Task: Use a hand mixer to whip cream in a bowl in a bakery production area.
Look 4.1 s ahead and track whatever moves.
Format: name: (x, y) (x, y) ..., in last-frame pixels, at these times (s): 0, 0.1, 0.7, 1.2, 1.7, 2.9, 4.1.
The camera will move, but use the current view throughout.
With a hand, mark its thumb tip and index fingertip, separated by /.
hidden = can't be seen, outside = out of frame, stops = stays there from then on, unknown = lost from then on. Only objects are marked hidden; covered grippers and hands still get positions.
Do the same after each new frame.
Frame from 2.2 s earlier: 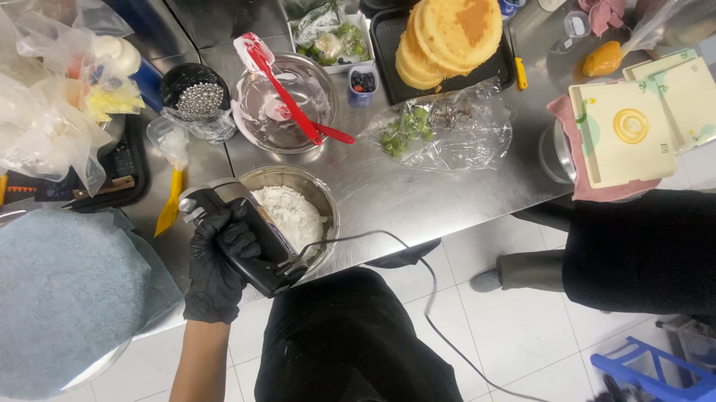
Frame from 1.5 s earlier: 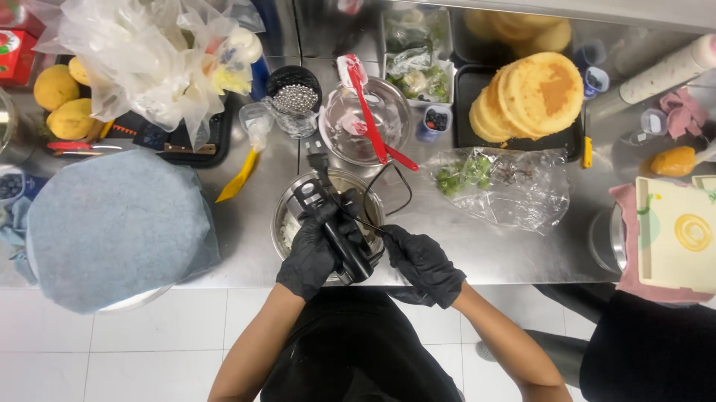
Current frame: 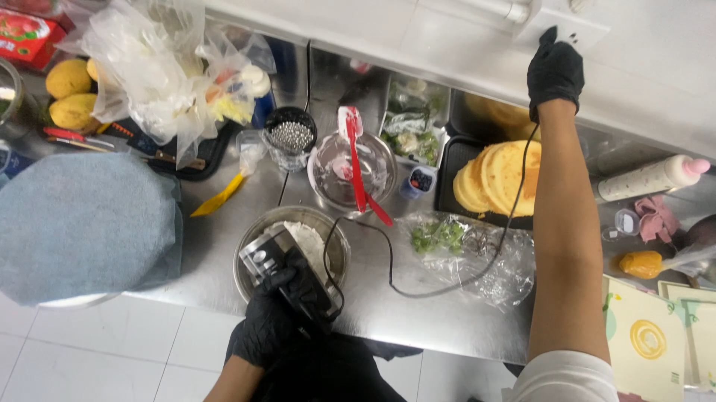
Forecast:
black and silver hand mixer: (285, 277) (285, 275) (279, 280) (317, 288) (294, 293) (281, 315) (295, 323)
steel bowl of whipped cream: (293, 259) (293, 259) (293, 259) (293, 259) (293, 259) (276, 263) (264, 252)
left hand: (291, 274)/(300, 266) (290, 271)/(298, 262) (294, 280)/(302, 278) (341, 324)/(344, 323) (249, 268)/(252, 248) (233, 290)/(240, 246) (179, 230)/(157, 201)
right hand: (549, 33)/(539, 65) (513, 63)/(561, 28) (354, 196)/(332, 188) (327, 295)/(335, 275) (307, 286)/(327, 267) (283, 329)/(315, 293) (291, 329)/(323, 298)

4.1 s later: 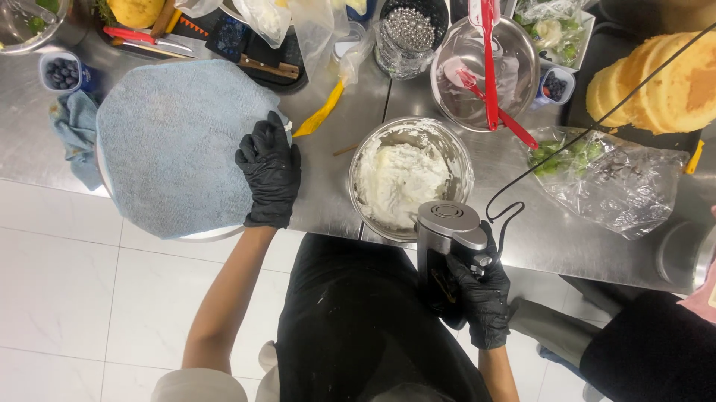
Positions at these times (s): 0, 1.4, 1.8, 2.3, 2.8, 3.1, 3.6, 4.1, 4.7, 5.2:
black and silver hand mixer: (452, 255) (460, 252) (460, 254) (446, 256) (448, 235) (458, 239) (456, 235) (451, 229) (429, 212) (466, 244)
steel bowl of whipped cream: (411, 179) (411, 179) (411, 179) (411, 179) (411, 179) (411, 179) (411, 179) (411, 179) (380, 186) (391, 200)
large red spatula with cream: (489, 65) (489, 65) (489, 65) (489, 65) (474, 35) (456, 47) (470, 73) (486, 67) (485, 86) (485, 86)
left hand: (296, 152)/(272, 115) (298, 141)/(325, 99) (59, 131)/(1, 109) (76, 153)/(64, 142) (480, 68)/(468, 74) (459, 62)/(448, 62) (478, 76)/(470, 85) (491, 73)/(478, 82) (330, 201)/(325, 180) (341, 223)/(341, 204)
right hand: (452, 262)/(480, 229) (464, 257)/(484, 230) (469, 250)/(486, 232) (451, 263)/(474, 241) (450, 254)/(458, 239) (457, 255)/(491, 223) (453, 255)/(489, 220) (458, 257)/(467, 240) (427, 228)/(463, 186) (466, 260)/(502, 222)

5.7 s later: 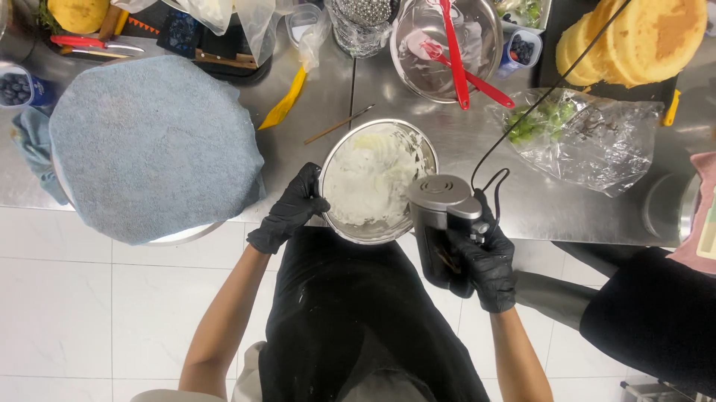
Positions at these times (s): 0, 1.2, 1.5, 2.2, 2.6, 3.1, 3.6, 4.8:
black and silver hand mixer: (444, 226) (439, 198) (405, 230) (434, 196) (439, 218) (440, 219) (438, 221) (432, 189)
steel bowl of whipped cream: (377, 181) (378, 173) (375, 169) (377, 168) (377, 173) (380, 174) (380, 172) (377, 162)
right hand: (447, 240)/(469, 196) (436, 230)/(465, 191) (412, 271)/(429, 220) (428, 224)/(451, 191) (438, 235)/(463, 194) (440, 237)/(466, 196) (438, 242)/(461, 199) (448, 217)/(434, 197)

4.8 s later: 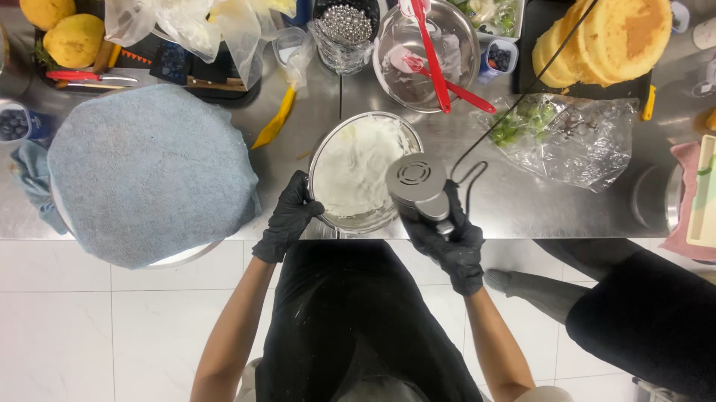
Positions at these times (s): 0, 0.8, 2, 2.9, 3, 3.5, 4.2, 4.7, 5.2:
black and silver hand mixer: (420, 197) (378, 229) (394, 232) (386, 204) (371, 236) (373, 225) (439, 224) (422, 228) (414, 227)
right hand: (436, 222)/(422, 204) (393, 271)/(407, 219) (403, 272)/(414, 233) (393, 248)/(420, 199) (391, 281)/(402, 235) (389, 267)/(407, 219) (445, 237)/(451, 217) (426, 244)/(446, 206) (411, 253)/(435, 203)

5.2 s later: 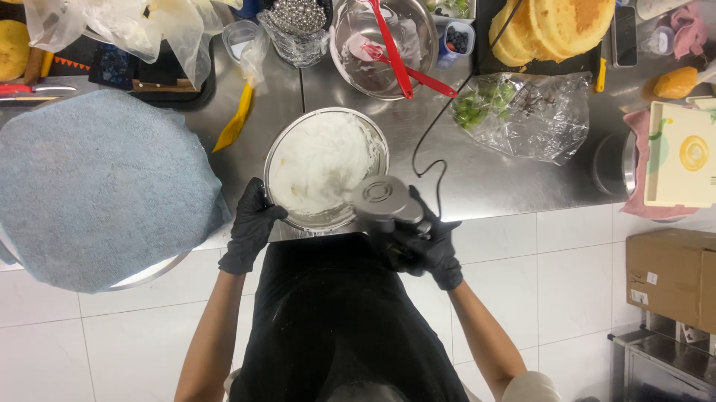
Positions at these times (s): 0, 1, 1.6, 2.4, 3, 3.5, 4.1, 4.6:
black and silver hand mixer: (388, 216) (373, 228) (391, 222) (427, 180) (394, 184) (391, 188) (364, 191) (373, 182)
steel bowl of whipped cream: (327, 170) (339, 167) (340, 169) (357, 159) (338, 160) (335, 164) (327, 160) (332, 159)
left hand: (284, 213)/(276, 197) (295, 205)/(291, 191) (294, 205)/(291, 187) (319, 203)/(315, 186) (301, 204)/(296, 192) (293, 201)/(290, 187) (285, 201)/(284, 182) (291, 200)/(290, 181)
right hand: (387, 242)/(407, 189) (384, 265)/(398, 214) (399, 258)/(407, 218) (422, 212)/(453, 160) (394, 212)/(426, 164) (388, 215)/(422, 171) (366, 221)/(401, 175) (369, 215)/(405, 170)

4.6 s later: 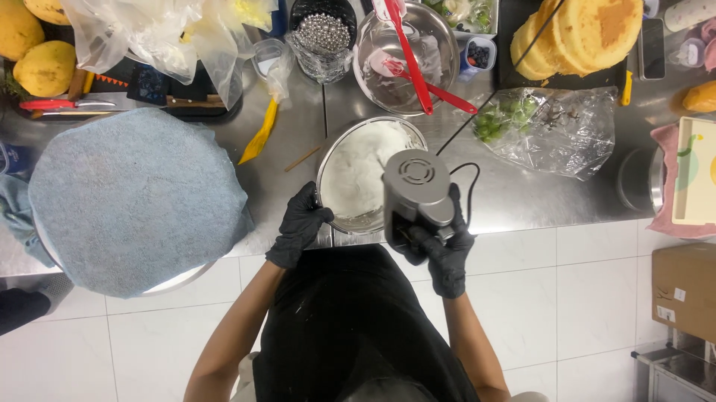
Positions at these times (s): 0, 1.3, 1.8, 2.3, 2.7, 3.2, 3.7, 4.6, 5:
black and silver hand mixer: (417, 201) (380, 222) (398, 205) (417, 202) (438, 219) (436, 230) (432, 236) (430, 219) (410, 212)
left hand: (330, 214)/(330, 196) (318, 209)/(313, 198) (326, 211)/(324, 194) (326, 208)/(325, 194) (321, 208)/(321, 195) (318, 210)/(319, 195) (317, 209)/(317, 191) (323, 212)/(323, 198) (322, 212)/(323, 197)
right hand: (413, 233)/(448, 190) (392, 259)/(415, 218) (405, 244)/(436, 199) (411, 239)/(452, 196) (440, 247)/(455, 216) (445, 256)/(457, 228) (437, 251)/(451, 224) (435, 237)/(450, 215) (416, 236)/(435, 201)

